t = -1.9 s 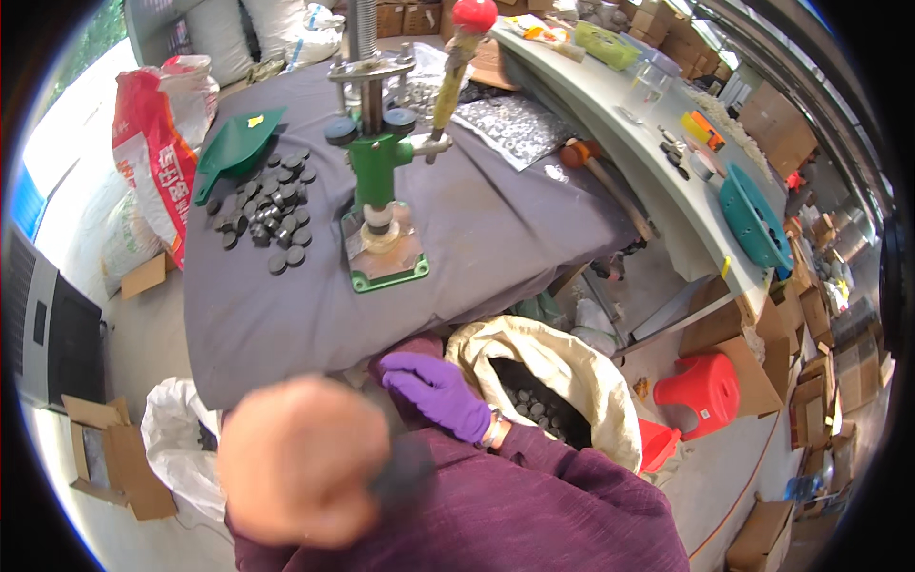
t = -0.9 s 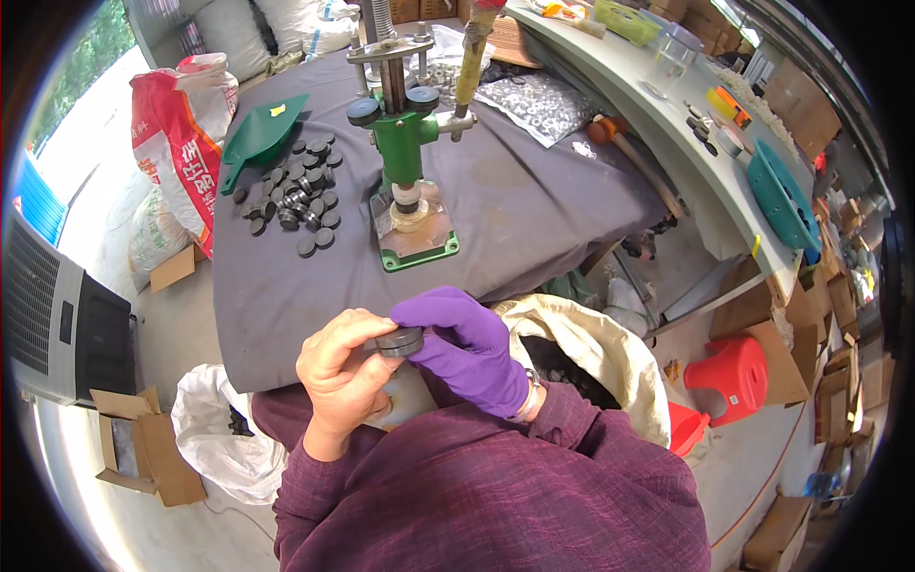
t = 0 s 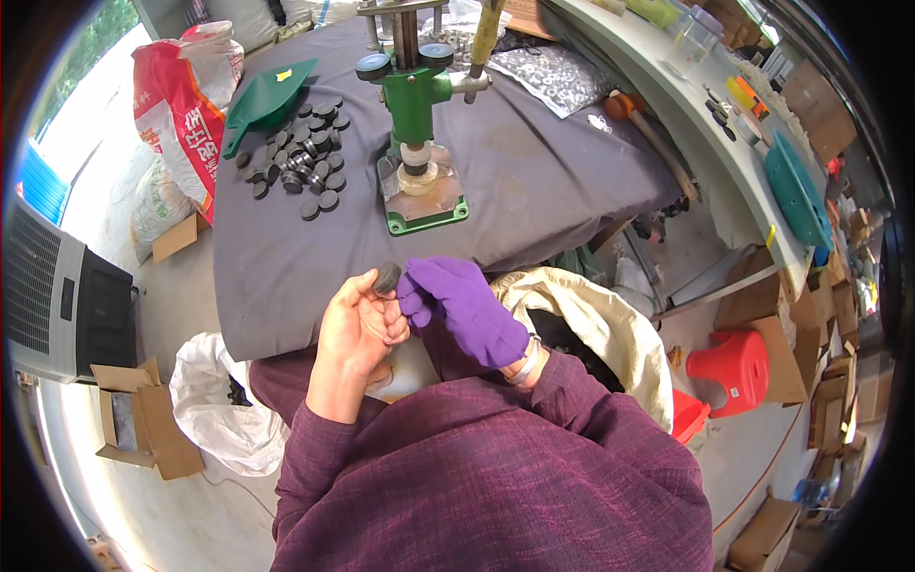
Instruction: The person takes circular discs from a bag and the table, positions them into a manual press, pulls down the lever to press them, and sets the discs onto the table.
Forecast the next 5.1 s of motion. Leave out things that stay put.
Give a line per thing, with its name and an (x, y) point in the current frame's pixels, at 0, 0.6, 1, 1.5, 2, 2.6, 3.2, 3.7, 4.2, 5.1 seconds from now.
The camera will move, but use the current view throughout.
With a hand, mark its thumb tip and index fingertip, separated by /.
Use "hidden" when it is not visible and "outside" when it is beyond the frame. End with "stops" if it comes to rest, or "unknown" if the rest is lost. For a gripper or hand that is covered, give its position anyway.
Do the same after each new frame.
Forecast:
black circular disc: (386, 279) (401, 312) hidden hidden hidden (362, 293) (360, 275) (378, 284) (380, 279) (381, 290)
left hand: (365, 269)/(383, 294) (399, 318)/(387, 293) (391, 511)/(396, 503) (378, 566)/(380, 566) (378, 548)/(380, 559) (358, 309)/(341, 276) (339, 262)/(352, 283) (355, 265)/(370, 290) (357, 266)/(372, 295) (366, 266)/(372, 293)
right hand: (417, 271)/(411, 295) (409, 314)/(403, 280) (426, 506)/(390, 495) (259, 428)/(305, 475) (575, 553)/(528, 553) (371, 303)/(355, 255) (381, 256)/(372, 267) (386, 252)/(384, 280) (399, 250)/(394, 295) (391, 262)/(386, 301)

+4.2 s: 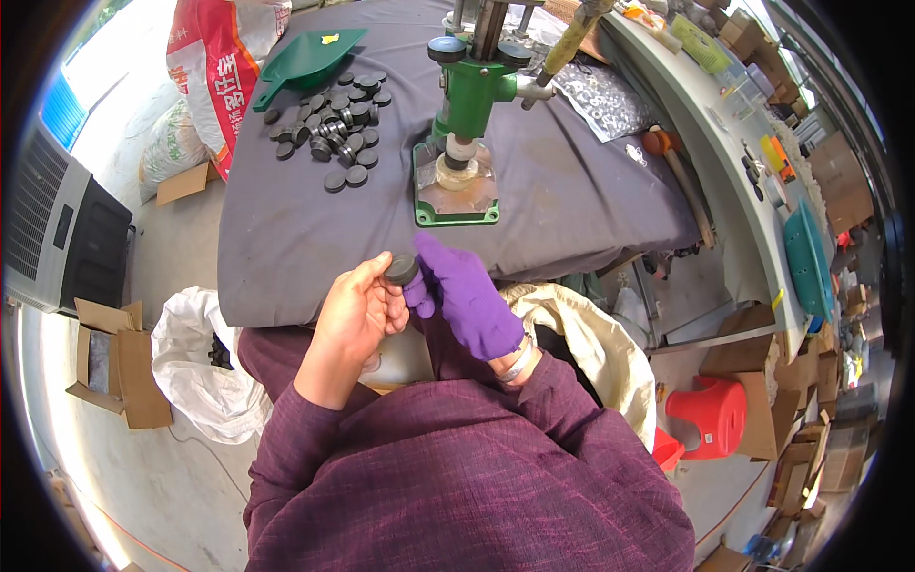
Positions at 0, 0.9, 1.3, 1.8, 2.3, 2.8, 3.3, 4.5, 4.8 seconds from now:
black circular disc: (402, 269) (399, 280) (392, 294) (397, 332) hidden hidden hidden (447, 288) (439, 305)
left hand: (380, 250)/(390, 283) (387, 252)/(388, 281) (387, 273)/(384, 292) (389, 336)/(385, 314) (390, 533)/(394, 526) outside (391, 519)/(410, 512) (437, 297)/(444, 274) (434, 315)/(438, 288)
right hand: (428, 243)/(414, 288) (417, 253)/(402, 292) (403, 287)/(404, 283) (404, 342)/(398, 302) (317, 380)/(308, 390) (235, 472)/(314, 503) (502, 537)/(502, 543) (444, 308)/(449, 264) (441, 319)/(440, 276)

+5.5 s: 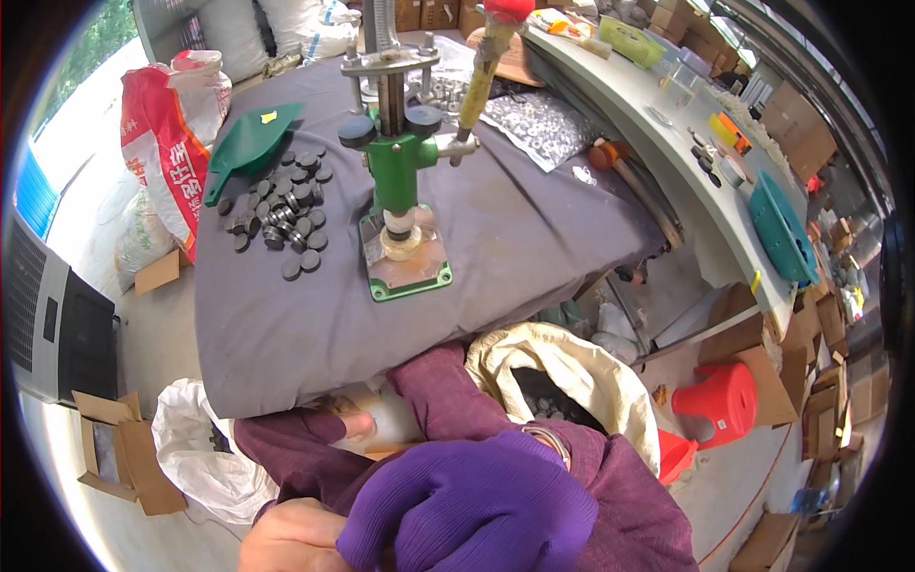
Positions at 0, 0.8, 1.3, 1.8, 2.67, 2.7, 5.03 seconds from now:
black circular disc: (430, 381) (465, 375) hidden hidden hidden hidden hidden
black circular disc: (273, 239) (273, 239) (273, 239) (287, 240) (271, 260) (272, 259) (426, 184)
left hand: outside (443, 394)/(442, 369) (284, 281)/(273, 265) (306, 244)/(286, 236) (283, 270)/(269, 247) (282, 270)/(268, 246) (411, 248)/(368, 196)
right hand: (417, 469)/(396, 458) (464, 385)/(452, 360) (558, 400)/(564, 400) (526, 379)/(527, 369) (523, 377)/(521, 368) (522, 377)/(521, 368) outside

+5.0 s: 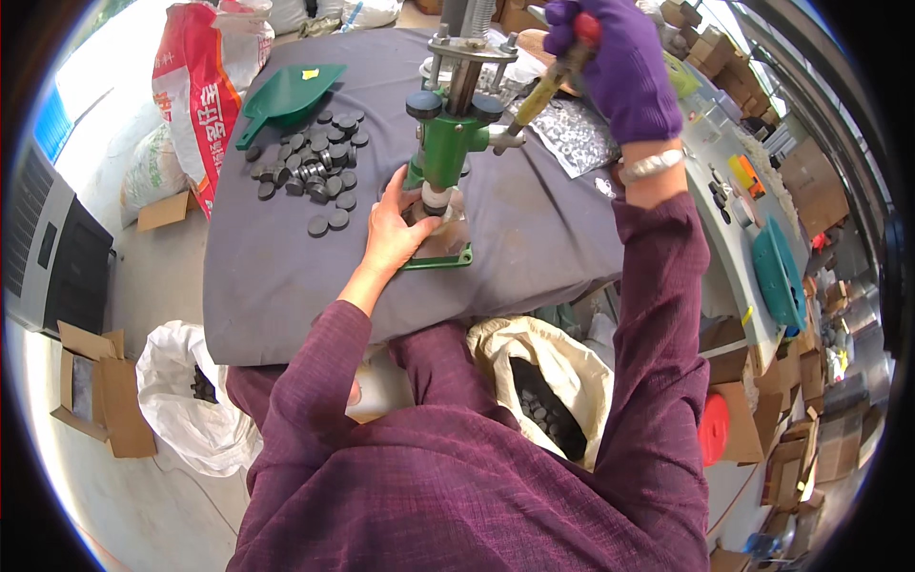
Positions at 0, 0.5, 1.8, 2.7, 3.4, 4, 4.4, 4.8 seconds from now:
press lever with red knob: (545, 89) (540, 206) (541, 89) (536, 86) (525, 89) (532, 94) (514, 88) (539, 89)
black circular disc: (420, 212) (419, 213) (389, 221) (414, 241) hidden hidden hidden (491, 204)
left hand: (439, 224)/(406, 167) (443, 233)/(408, 171) (386, 220)/(374, 186) (411, 259)/(416, 206) (500, 182)/(472, 149) (510, 217)/(504, 198) (488, 193)/(490, 185) (338, 232)/(328, 213)
right hand: outside (554, 286)/(538, 266) outside outside outside outside outside outside

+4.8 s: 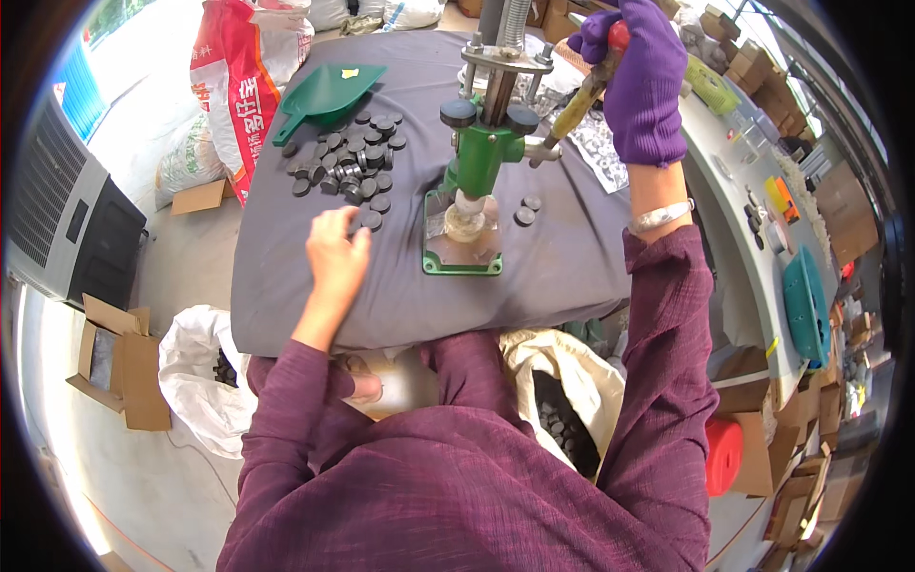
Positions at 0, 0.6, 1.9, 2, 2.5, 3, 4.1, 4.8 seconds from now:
press lever with red knob: (579, 103) (582, 107) (571, 197) (577, 172) (585, 121) (573, 166) (591, 146) (585, 143)
black circular disc: (353, 226) (406, 231) (508, 187) stops
black circular disc: (370, 220) hidden (371, 224) (372, 224) (456, 228) (450, 219) (498, 225) (498, 225)
black circular disc: (379, 203) (379, 203) (379, 203) (379, 203) (379, 203) (379, 203) (393, 206) (458, 219)
left hand: (372, 233)/(363, 214) (416, 236)/(403, 216) (380, 226)/(363, 207) (381, 231)/(363, 212) (459, 236)/(450, 214) (471, 229)/(457, 203) (396, 218)/(387, 189) (471, 226)/(446, 178)
right hand: (636, 5)/outside (632, 5)/outside (605, 246)/(580, 212) (640, 156)/(604, 131) (649, 28)/(603, 14) (652, 158)/(608, 126) (638, 86)/(596, 62) (656, 77)/(606, 56)

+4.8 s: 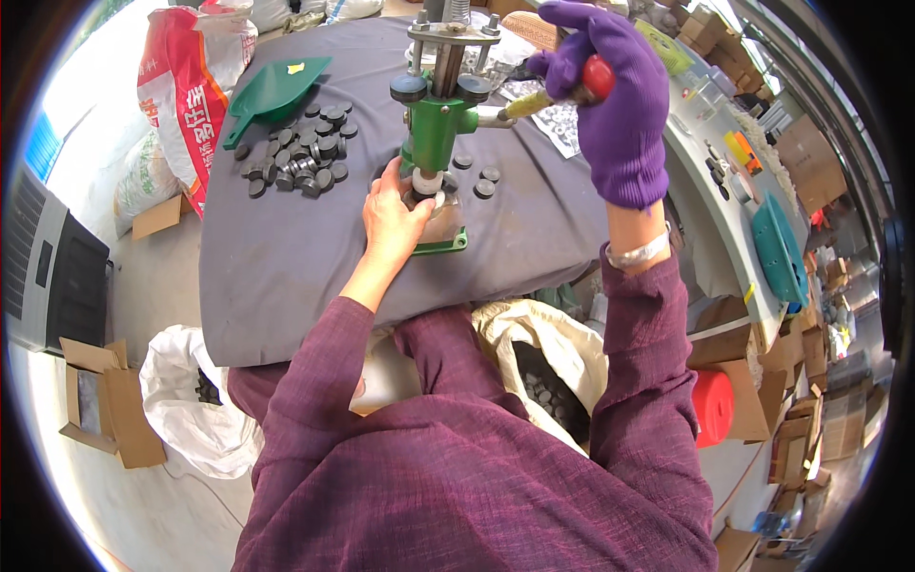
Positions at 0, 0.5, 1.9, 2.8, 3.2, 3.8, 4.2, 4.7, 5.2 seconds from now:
press lever with red knob: (538, 102) (513, 172) (530, 101) (534, 105) (536, 111) (514, 165) (527, 121) (533, 115) (537, 118)
black circular disc: (416, 199) (461, 183) stops
black circular disc: hidden hidden hidden (316, 203) (316, 203) (315, 219) (315, 227) (399, 206) (422, 197)
left hand: (430, 204)/(399, 159) (373, 203)/(371, 168) (340, 176)/(341, 161) (416, 209)/(395, 160) (438, 201)/(403, 155) (376, 209)/(363, 171) (325, 237)/(316, 215) (396, 220)/(377, 176) (428, 203)/(402, 159)
right hand: (605, 31)/(552, 15) (535, 252)/(513, 231) (607, 39)/(543, 24) (610, 38)/(541, 21) (615, 52)/(548, 38) (537, 246)/(509, 231) (599, 81)/(544, 72) (604, 63)/(540, 49) (606, 74)/(544, 61)

